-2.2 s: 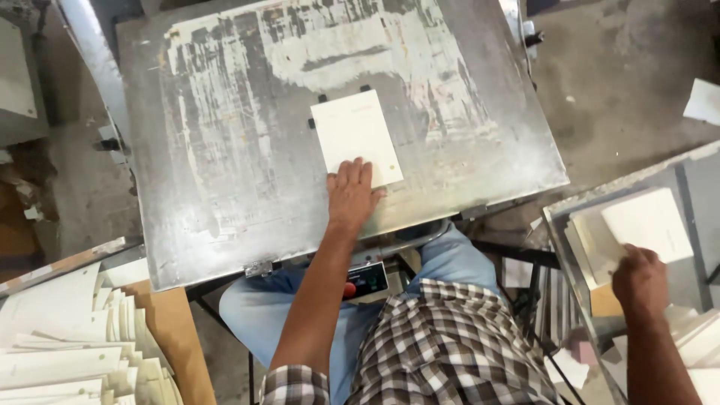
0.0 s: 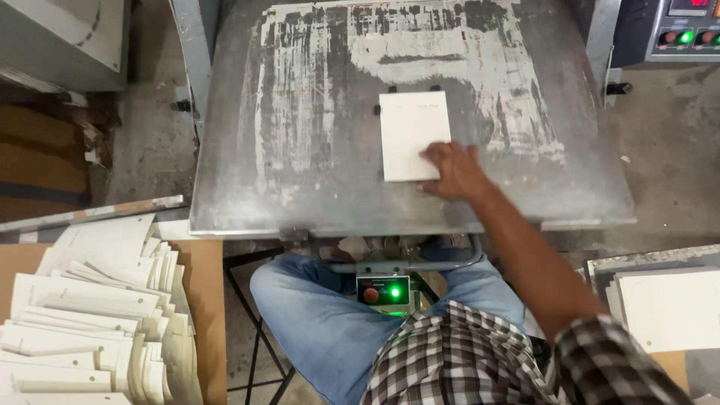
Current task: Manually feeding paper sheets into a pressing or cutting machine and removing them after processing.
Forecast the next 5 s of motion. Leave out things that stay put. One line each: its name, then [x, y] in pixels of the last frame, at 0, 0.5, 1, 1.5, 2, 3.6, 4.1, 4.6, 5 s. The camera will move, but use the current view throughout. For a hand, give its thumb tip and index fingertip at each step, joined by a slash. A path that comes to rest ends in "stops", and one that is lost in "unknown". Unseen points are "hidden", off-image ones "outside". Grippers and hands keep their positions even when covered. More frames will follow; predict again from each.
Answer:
cream paper sheet: [415, 135] hidden hidden hidden [422, 76] outside outside stops
cream paper sheet: [675, 311] [675, 311] [675, 311] [675, 311] [674, 288] hidden [472, 192] [433, 215] [439, 212]
right hand: [422, 187]/[425, 150] [419, 182]/[424, 167] [604, 305]/[648, 288] [597, 310]/[655, 286] [617, 313]/[638, 296] unknown

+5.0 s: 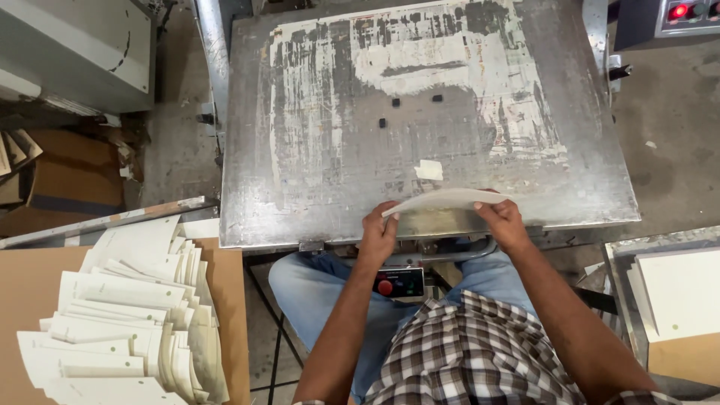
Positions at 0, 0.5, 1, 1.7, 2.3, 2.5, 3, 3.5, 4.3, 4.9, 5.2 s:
cream paper sheet: [443, 200] [446, 201] [441, 212] [438, 165] [426, 150] [426, 147] [424, 148] [422, 151] [422, 150] [413, 47] hidden
left hand: [396, 214]/[396, 203] [395, 220]/[395, 209] [395, 229]/[399, 221] [410, 270]/[411, 256] [421, 289]/[420, 275] [423, 291]/[423, 279] [425, 299]/[429, 288] [421, 306]/[423, 298] [418, 311]/[419, 304] [409, 281]/[414, 268] [406, 274]/[408, 260]
right hand: [477, 205]/[474, 194] [476, 208]/[472, 201] [478, 226]/[472, 215] [475, 196]/[455, 173] [449, 187]/[437, 167] [449, 185]/[437, 164] [444, 190]/[435, 164] [421, 187]/[433, 154] [425, 176]/[435, 152] [420, 132]/[429, 104] [516, 229]/[519, 224]

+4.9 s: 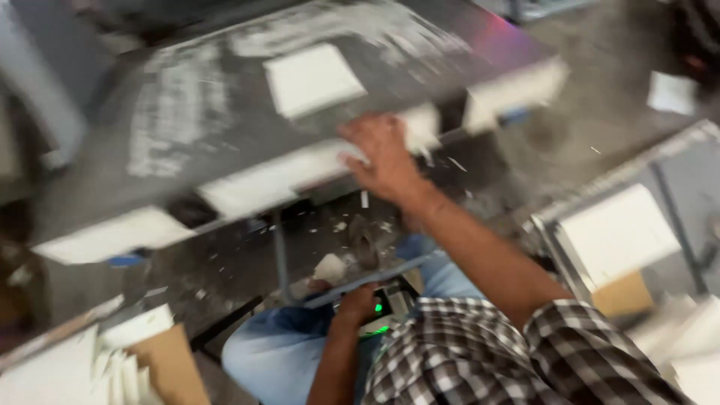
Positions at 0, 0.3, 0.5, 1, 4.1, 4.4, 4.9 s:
cream paper sheet: [620, 235] [620, 235] [620, 235] [621, 229] [356, 175] [347, 144] hidden
left hand: [376, 300]/[378, 285] [372, 294]/[370, 279] [373, 293]/[372, 282] [369, 292]/[368, 279] outside [254, 353]/[225, 341] [341, 299]/[338, 279]
right hand: [345, 161]/[346, 132] [460, 227]/[462, 221] [547, 241]/[563, 223] [579, 255]/[591, 239] [353, 194]/[360, 164] [346, 158]/[354, 133] [524, 226]/[532, 209]

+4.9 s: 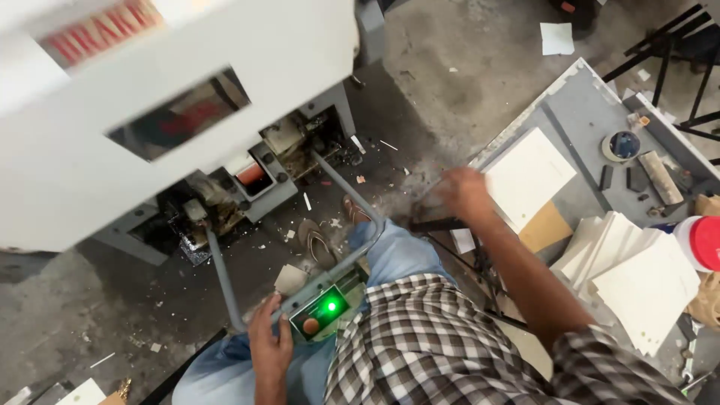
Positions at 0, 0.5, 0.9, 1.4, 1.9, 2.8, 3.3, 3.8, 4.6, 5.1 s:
cream paper sheet: hidden hidden hidden [179, 87] [254, 183] hidden hidden hidden hidden hidden
cream paper sheet: [526, 178] [532, 176] [533, 177] [541, 171] [503, 124] [254, 190] [258, 190] [263, 192] hidden hidden
cream paper sheet: hidden hidden hidden hidden [532, 190] [532, 190] [532, 190] [532, 190] [532, 190] [533, 174]
left hand: [283, 316]/[275, 297] [287, 319]/[281, 301] [286, 318]/[281, 300] [274, 242]/[272, 227] [282, 221]/[277, 204] unknown
right hand: [441, 193]/[444, 175] [506, 211]/[517, 189] [511, 211]/[516, 190] [530, 203]/[523, 193] [520, 155]/[513, 149] [309, 209]/[285, 201] [307, 210]/[287, 200] [280, 216]/[276, 185] [411, 196]/[411, 180] [509, 210]/[525, 184]

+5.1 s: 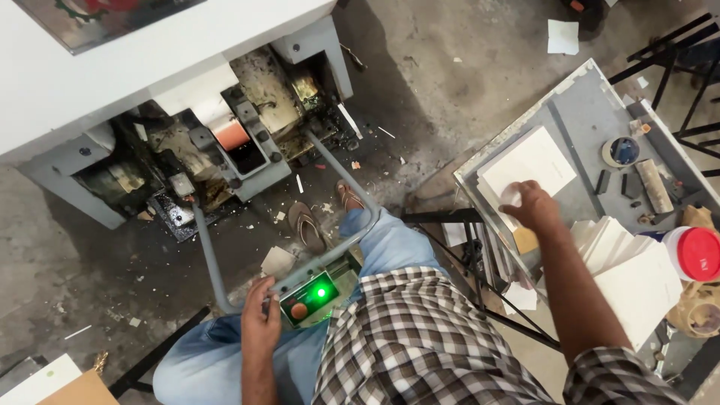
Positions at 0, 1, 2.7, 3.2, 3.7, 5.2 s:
cream paper sheet: [528, 174] [541, 171] [252, 172] [256, 168] [200, 118] hidden
cream paper sheet: hidden hidden [522, 201] [522, 201] [522, 201] [527, 176]
left hand: [274, 296]/[270, 279] [274, 194]/[265, 180] unknown
right hand: [501, 210]/[518, 185] [533, 199]/[526, 190] [303, 192]/[281, 185] [292, 201]/[278, 179] [216, 146]/[216, 111] [505, 214]/[513, 192]

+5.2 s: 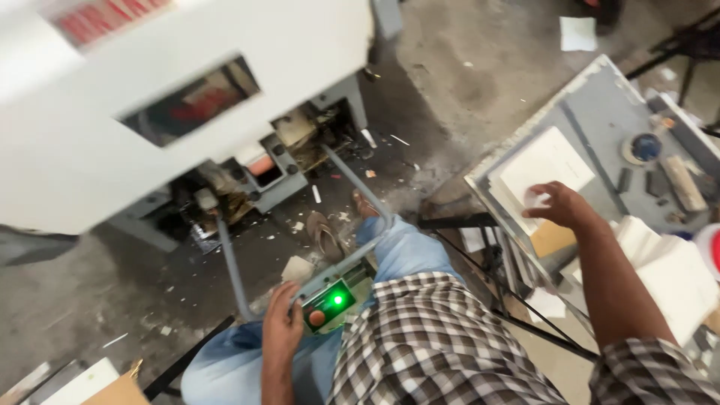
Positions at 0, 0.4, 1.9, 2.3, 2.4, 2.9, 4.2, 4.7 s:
cream paper sheet: [544, 175] [558, 170] [243, 178] [247, 178] [248, 178] [229, 179] hidden hidden
cream paper sheet: hidden hidden [541, 194] [541, 194] [541, 194] [541, 194] [543, 169] [543, 172]
left hand: [298, 300]/[296, 284] [292, 217]/[287, 203] unknown
right hand: [524, 215]/[532, 192] [543, 203]/[548, 190] [318, 189]/[296, 180] [320, 189]/[297, 181] [319, 189]/[297, 181] [286, 200]/[281, 164] [515, 204]/[530, 181] [520, 205]/[529, 186]

